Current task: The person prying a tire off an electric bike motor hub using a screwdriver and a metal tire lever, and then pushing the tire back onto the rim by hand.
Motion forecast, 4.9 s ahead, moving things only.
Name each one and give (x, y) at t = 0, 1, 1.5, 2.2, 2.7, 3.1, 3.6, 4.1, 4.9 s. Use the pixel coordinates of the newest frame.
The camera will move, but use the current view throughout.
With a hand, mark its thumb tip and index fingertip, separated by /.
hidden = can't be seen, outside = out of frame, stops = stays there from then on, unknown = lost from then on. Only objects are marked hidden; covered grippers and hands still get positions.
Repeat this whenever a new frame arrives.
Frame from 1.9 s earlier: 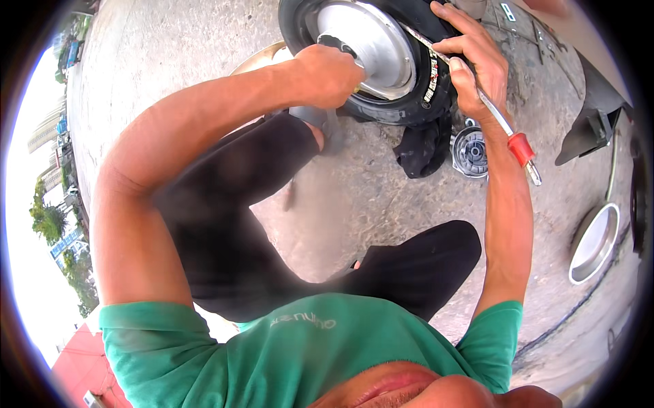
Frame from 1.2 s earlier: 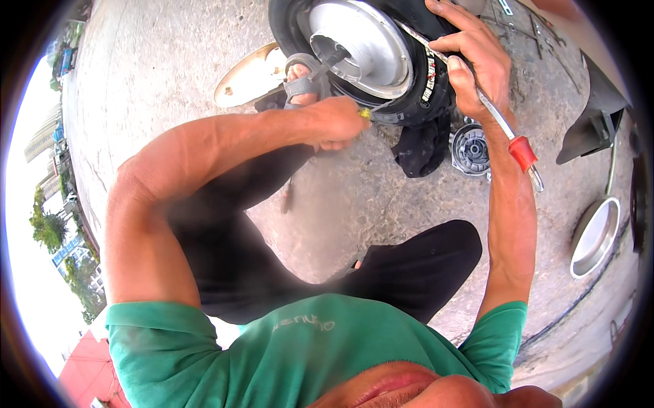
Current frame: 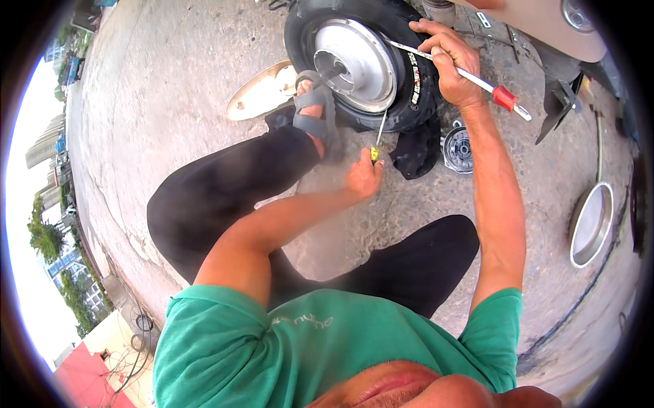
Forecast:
black tire on silver motor hub: (360, 62) (367, 65) (368, 65) (368, 65) (365, 58) (363, 57) (371, 67) (374, 74) (353, 68)
yellow-handled screwdriver: (374, 152) (387, 231) stops
metal tire lever with red grip: (466, 74) (454, 81) (508, 173) (455, 177) stops
left hand: (382, 163)/(368, 158) (365, 22)/outside (375, 29)/outside (376, 28)/outside (378, 35)/outside (324, 23)/outside (292, 31)/(321, 31) (302, 77)/(336, 64) (313, 38)/outside
right hand: (436, 48)/(427, 48) (427, 53)/(421, 53) (500, 157)/(489, 152) (419, 88)/(443, 68) (417, 87)/(429, 62) (433, 98)/(442, 77) (429, 103)/(444, 77) (427, 82)/(440, 53) (414, 69)/(423, 41)

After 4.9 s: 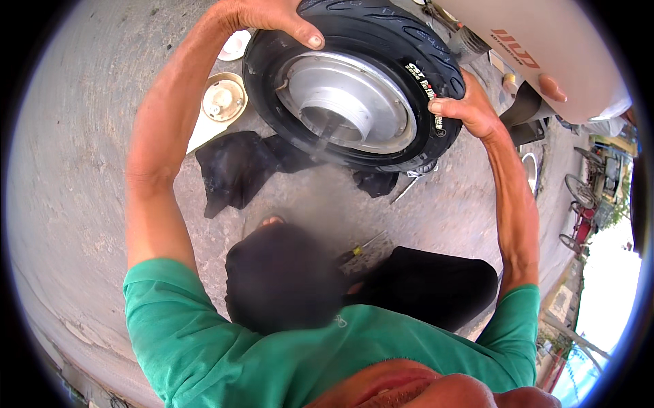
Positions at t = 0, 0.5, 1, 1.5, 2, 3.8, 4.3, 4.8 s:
black tire on silver motor hub: (353, 92) (351, 89) (344, 89) (343, 81) (362, 89) (354, 97) (362, 93) (351, 90)
left hand: (320, 49)/outside (309, 42)/outside (303, 42)/outside (294, 25)/outside (267, 57)/(283, 26) (225, 29)/(251, 19) (278, 39)/(255, 37) (267, 36)/(237, 42)
right hand: (435, 105)/(425, 67) (431, 113)/(433, 64) (420, 139)/(429, 99) (431, 113)/(424, 79) (449, 97)/(443, 65) (447, 83)/(433, 57) (441, 79)/(429, 62) (440, 80)/(426, 58)

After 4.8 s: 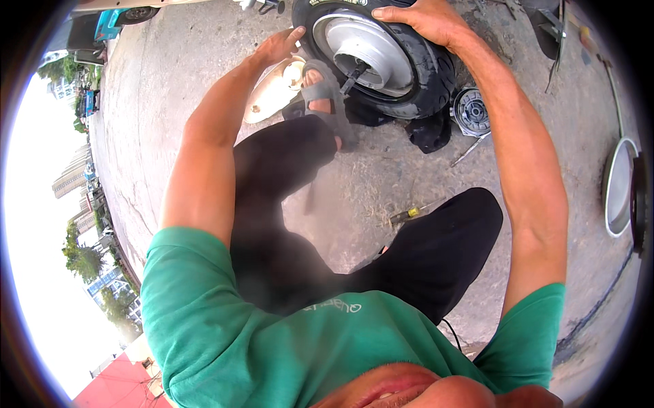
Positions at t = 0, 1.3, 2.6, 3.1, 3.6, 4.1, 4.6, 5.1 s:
yellow-handled screwdriver: (413, 212) hidden (364, 64) (376, 77) (419, 100) (429, 108) (430, 111) (418, 113)
left hand: (304, 27)/(297, 35) (404, 231)/(404, 222) (360, 73)/(358, 65) (380, 91)/(375, 80) (438, 115)/(426, 121) (446, 123)/(430, 123) (449, 126)/(431, 124) (435, 140)/(421, 149)
right hand: (379, 13)/(398, 3) (383, 12)/(397, 1) (392, 13)/outside (394, 14)/outside (393, 16)/(401, 2) (393, 19)/(402, 9) (421, 60)/(440, 33) (426, 60)/(438, 32)

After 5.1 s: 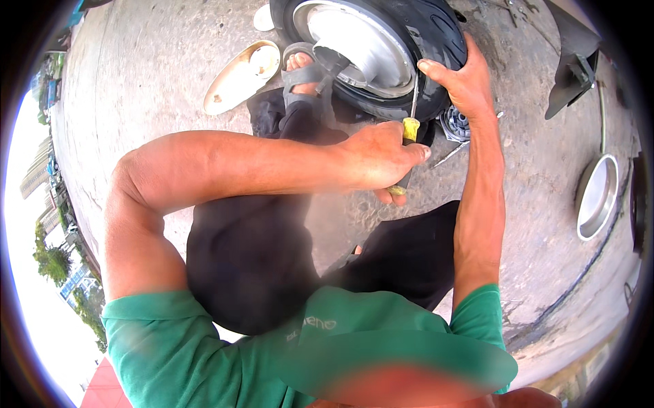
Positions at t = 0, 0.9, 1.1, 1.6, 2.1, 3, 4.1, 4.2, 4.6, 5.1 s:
yellow-handled screwdriver: (411, 128) (364, 74) (373, 76) (385, 105) (390, 131) (394, 134) (357, 90) (361, 88) (369, 92) (356, 108)
left hand: (426, 157)/(406, 161) (342, 78)/(341, 75) (342, 79)/(343, 79) (375, 124)/(362, 121) (396, 146)/(387, 150) (402, 146)/(394, 144) (328, 94)/(329, 82) (336, 87)/(333, 81) (347, 94)/(337, 87) (346, 118)/(331, 116)
right hand: (422, 62)/(438, 31) (424, 67)/(443, 35) (424, 67)/(443, 35) (421, 64)/(441, 34) (416, 65)/(435, 31) (419, 74)/(437, 38) stops

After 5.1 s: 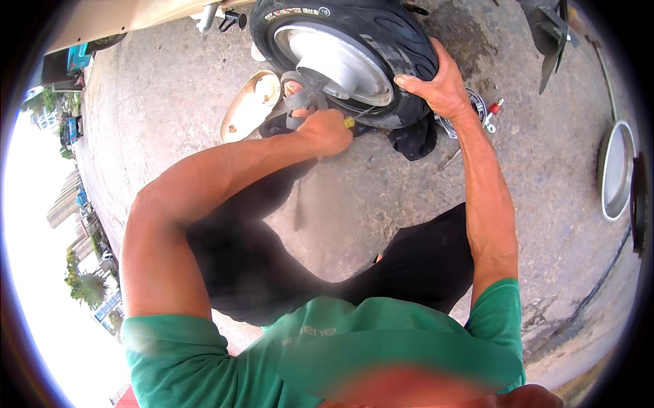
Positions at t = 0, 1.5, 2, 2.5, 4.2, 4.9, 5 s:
yellow-handled screwdriver: (349, 122) (359, 145) (366, 193) (377, 219) stops
left hand: (348, 133)/(335, 132) (369, 145)/(366, 154) (374, 194)/(363, 197) (341, 144)/(329, 120) (277, 36)/(275, 14) (266, 34)/(291, 16) (266, 34)/(291, 16)
right hand: (398, 79)/(411, 40) (382, 66)/(401, 32) (380, 62)/(402, 26) (379, 60)/(399, 25) (396, 116)/(417, 87) (414, 120)/(432, 86) (417, 118)/(437, 86)

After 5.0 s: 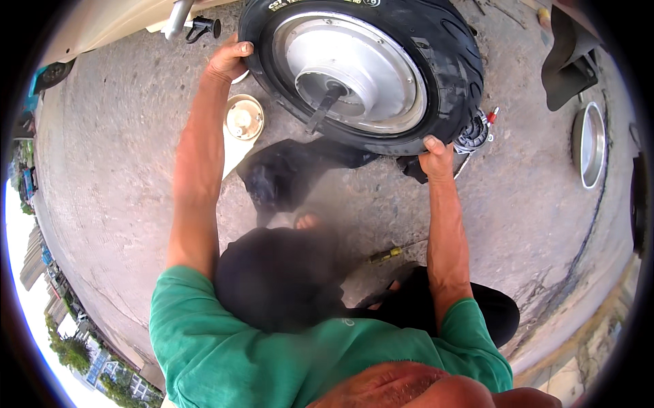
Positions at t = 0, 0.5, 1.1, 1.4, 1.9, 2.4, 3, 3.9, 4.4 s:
black tire on silver motor hub: (358, 69) (365, 79) (377, 71) (376, 70) (376, 70) (373, 70) (369, 73) (376, 80) (385, 77)
left hand: (247, 46)/(269, 26) (255, 96)/(276, 71) (293, 110)/(314, 88) (289, 113)/(311, 91) (298, 109)/(312, 90) (303, 106)/(303, 90) (294, 90)/(268, 80) (252, 197)/(228, 164) (370, 258)/(359, 240)
right hand: (429, 138)/(440, 102) (475, 117)/(470, 77) (474, 78)/(467, 46) (470, 80)/(463, 47) (471, 82)/(463, 46) (473, 85)/(463, 48) (460, 82)/(452, 45) (438, 66)/(421, 33) (438, 73)/(424, 40)

